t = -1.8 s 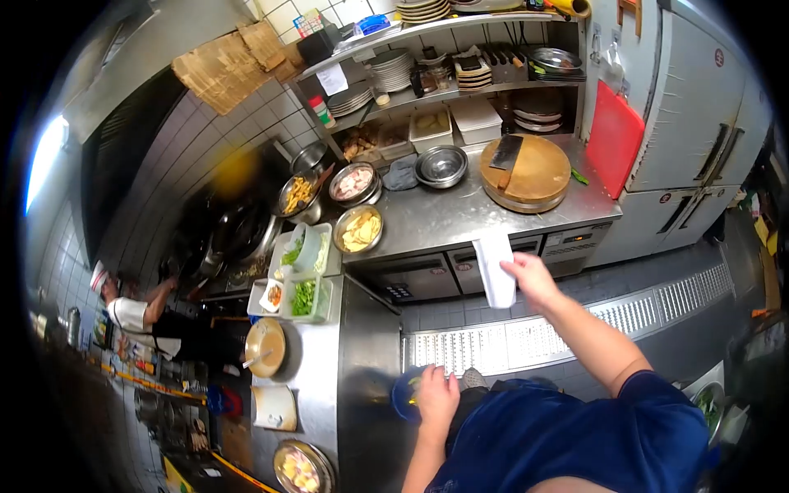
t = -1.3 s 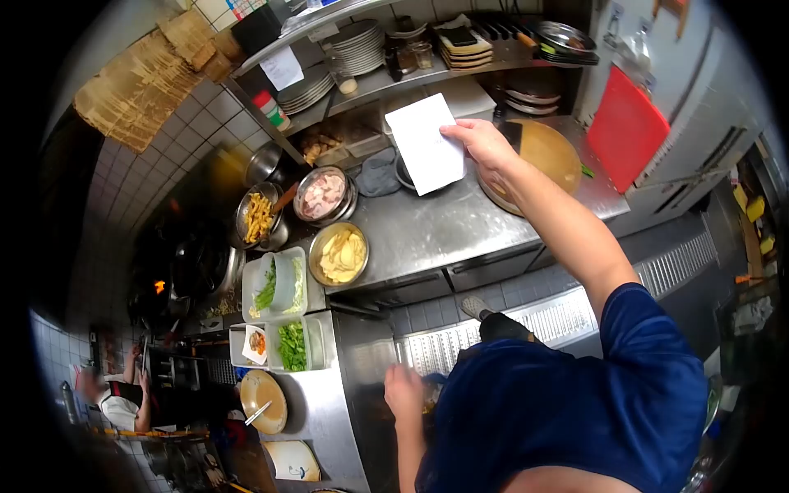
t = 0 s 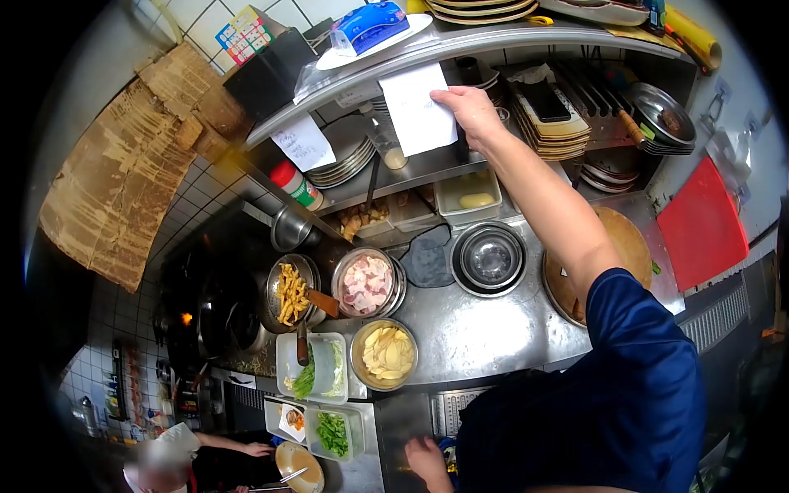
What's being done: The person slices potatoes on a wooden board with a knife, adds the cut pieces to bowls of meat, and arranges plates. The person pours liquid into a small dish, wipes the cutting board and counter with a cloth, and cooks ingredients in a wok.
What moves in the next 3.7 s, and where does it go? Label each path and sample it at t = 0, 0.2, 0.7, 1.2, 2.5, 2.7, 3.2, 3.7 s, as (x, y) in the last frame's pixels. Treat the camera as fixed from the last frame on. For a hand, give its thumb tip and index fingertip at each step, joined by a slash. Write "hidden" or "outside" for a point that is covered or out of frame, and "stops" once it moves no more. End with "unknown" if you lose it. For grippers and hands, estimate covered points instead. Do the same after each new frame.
white paper order slip: (418, 108) (419, 102) (427, 90) (436, 78) (436, 78) (436, 78) hidden hidden
steel bowl of raw meat: (365, 282) (365, 282) (365, 282) (365, 282) (375, 276) (390, 286) (453, 333) (453, 331)
left hand: (427, 438)/(419, 441) (429, 442)/(423, 444) (439, 437)/(431, 438) (435, 441)/(426, 439) (450, 487)/(447, 489) (451, 478)/(444, 480) (441, 465)/(435, 464) (449, 444)/(443, 443)
right hand: (431, 93)/(428, 95) (429, 85)/(425, 84) (455, 248)/(447, 230) (426, 284)/(428, 280) (390, 256)/(396, 261) (418, 273)/(419, 275) (485, 330)/(484, 332) (484, 250)/(483, 241)

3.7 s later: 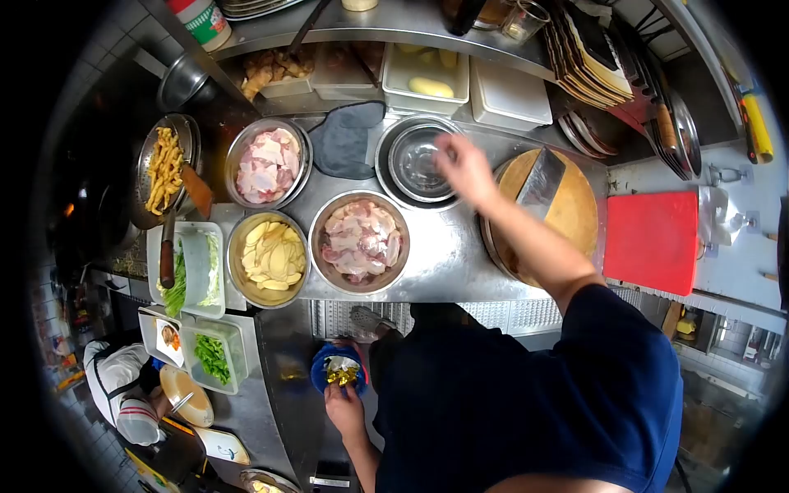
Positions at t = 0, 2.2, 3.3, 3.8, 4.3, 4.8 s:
steel bowl of yellow slices: (268, 259) (268, 259) (269, 258) (265, 289) (254, 336) (255, 373)
stack of empty steel bowls: (422, 161) (422, 161) (430, 162) (429, 158) (328, 207) (266, 266)
left hand: (347, 386)/(339, 382) (356, 378)/(349, 374) (280, 296)/(271, 289) (278, 331)/(266, 322) (275, 381)/(259, 372) (278, 413)/(263, 405)
right hand: (438, 156)/(439, 143) (324, 60)/(328, 58) (462, 153)/(466, 141) (470, 153)/(465, 135) (369, 188)/(368, 156) (289, 247)/(285, 231)

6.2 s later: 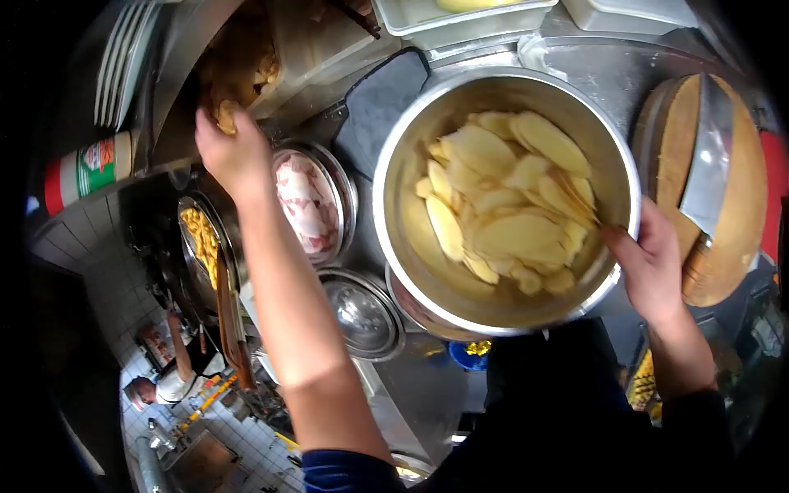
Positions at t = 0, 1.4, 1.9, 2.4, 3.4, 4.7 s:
steel bowl of yellow slices: (507, 202) (540, 209) (542, 207) (539, 200) (540, 202) (445, 117)
knobbly ginger root: (227, 115) (237, 92) (230, 116) stops
left hand: (238, 112)/(203, 110) (261, 99)/(247, 97) (217, 26)/(199, 28) outside (200, 44)/(194, 39) (244, 89)/(234, 71)
right hand: (612, 236)/(599, 200) (623, 244)/(621, 212) (625, 250)/(626, 221) (623, 244)/(622, 218) (625, 245)/(625, 214) (568, 139)/(554, 112)

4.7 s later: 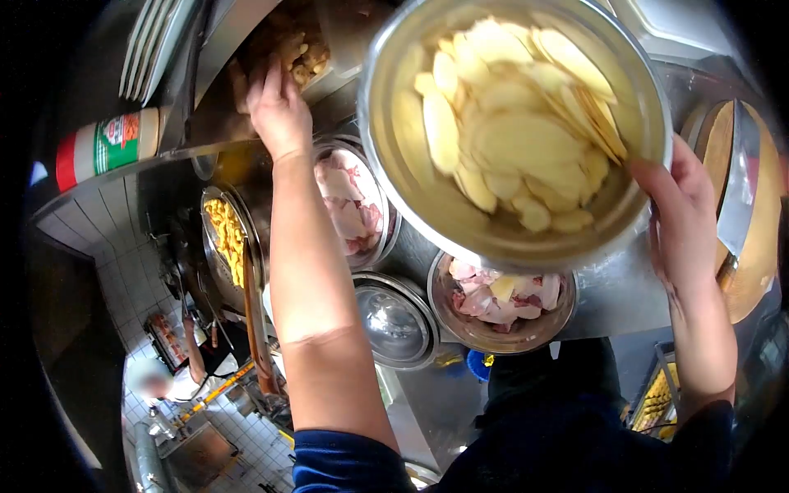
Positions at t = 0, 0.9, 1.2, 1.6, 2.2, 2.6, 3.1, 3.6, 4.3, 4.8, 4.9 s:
steel bowl of raw meat: (502, 296) (502, 296) (502, 296) (502, 296) (502, 296) (502, 296) (507, 283) (516, 276) (529, 259) (541, 251) (541, 251)
steel bowl of yellow slices: (515, 126) (485, 86) (392, 52) hidden hidden hidden (261, 60) (261, 60) (261, 60) hidden hidden
peeled potato: hidden hidden hidden (514, 5) (514, 5) (514, 5) (514, 5) (514, 5) (505, 4) (719, 57) hidden
left hand: (289, 76)/(280, 56) (235, 62)/(221, 52) (249, 161)/(227, 148) (387, 352)/(361, 328) (394, 354)/(366, 331) (439, 389)/(421, 360) (503, 365)/(494, 343) (501, 339)/(485, 319) (509, 329)/(496, 302) (580, 375)/(578, 363) (651, 385)/(648, 358)
right hand: (638, 161)/(623, 133) (612, 86)/(595, 74) (484, 17)/(476, 23) (252, 74)/(272, 68) (258, 92)/(283, 97) (520, 37)/(515, 11) outside outside (540, 34)/(531, 3) (669, 45)/(660, 24) unknown

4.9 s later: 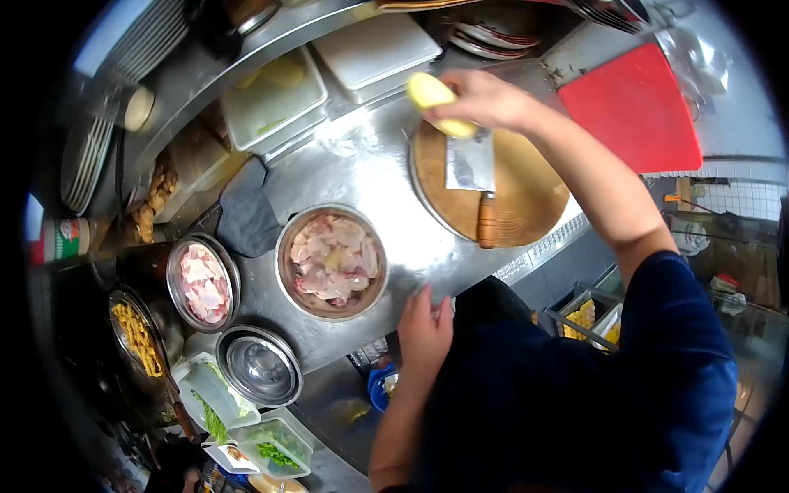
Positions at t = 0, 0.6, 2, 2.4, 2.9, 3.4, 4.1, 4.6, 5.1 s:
cleaver with wooden handle: (472, 166) (495, 187) (540, 140) (540, 141) (525, 149) (503, 157) (525, 169) (538, 158) (525, 150)
peeled potato: (441, 105) (541, 161) (550, 154) (549, 156) (533, 152) (491, 171) (559, 153) (524, 156) (522, 157)
peeled potato half: hidden hidden hidden hidden (509, 171) (473, 172) stops
left hand: (448, 300)/(432, 284) (518, 256)/(500, 225) (526, 219)/(544, 167) (525, 202)/(538, 154) (507, 233)/(528, 182) (493, 227)/(515, 182) (509, 270)/(526, 218) (518, 238)/(536, 191) (502, 231)/(521, 178)
right hand: (431, 117)/(438, 91) (531, 165)/(533, 136) (547, 178)/(552, 168) (547, 182)/(552, 168) (548, 167)/(550, 158) (494, 164)/(483, 150) (567, 114)/(568, 109) (538, 173)/(538, 165) (535, 172)/(535, 165)

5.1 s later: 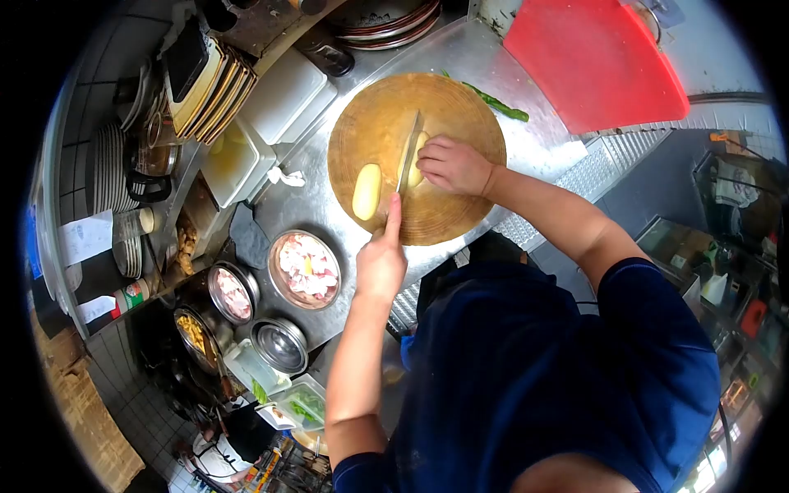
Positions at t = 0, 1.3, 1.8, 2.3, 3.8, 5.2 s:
cleaver with wooden handle: (408, 158) (356, 204) (393, 193) (411, 204) (440, 203) (411, 227)
peeled potato: (417, 160) (402, 171) (427, 186) (429, 187) (428, 185) (420, 183)
left hand: (387, 247)/(391, 196) (382, 281)/(360, 248) (401, 276)/(391, 236) (415, 291)/(403, 255) (438, 294)/(430, 253) (429, 275)/(399, 252)
right hand: (430, 174)/(424, 169) (417, 153)/(393, 155) (441, 204)/(436, 174) (459, 200)/(455, 189) (461, 197)/(460, 191) (448, 200)/(406, 169)

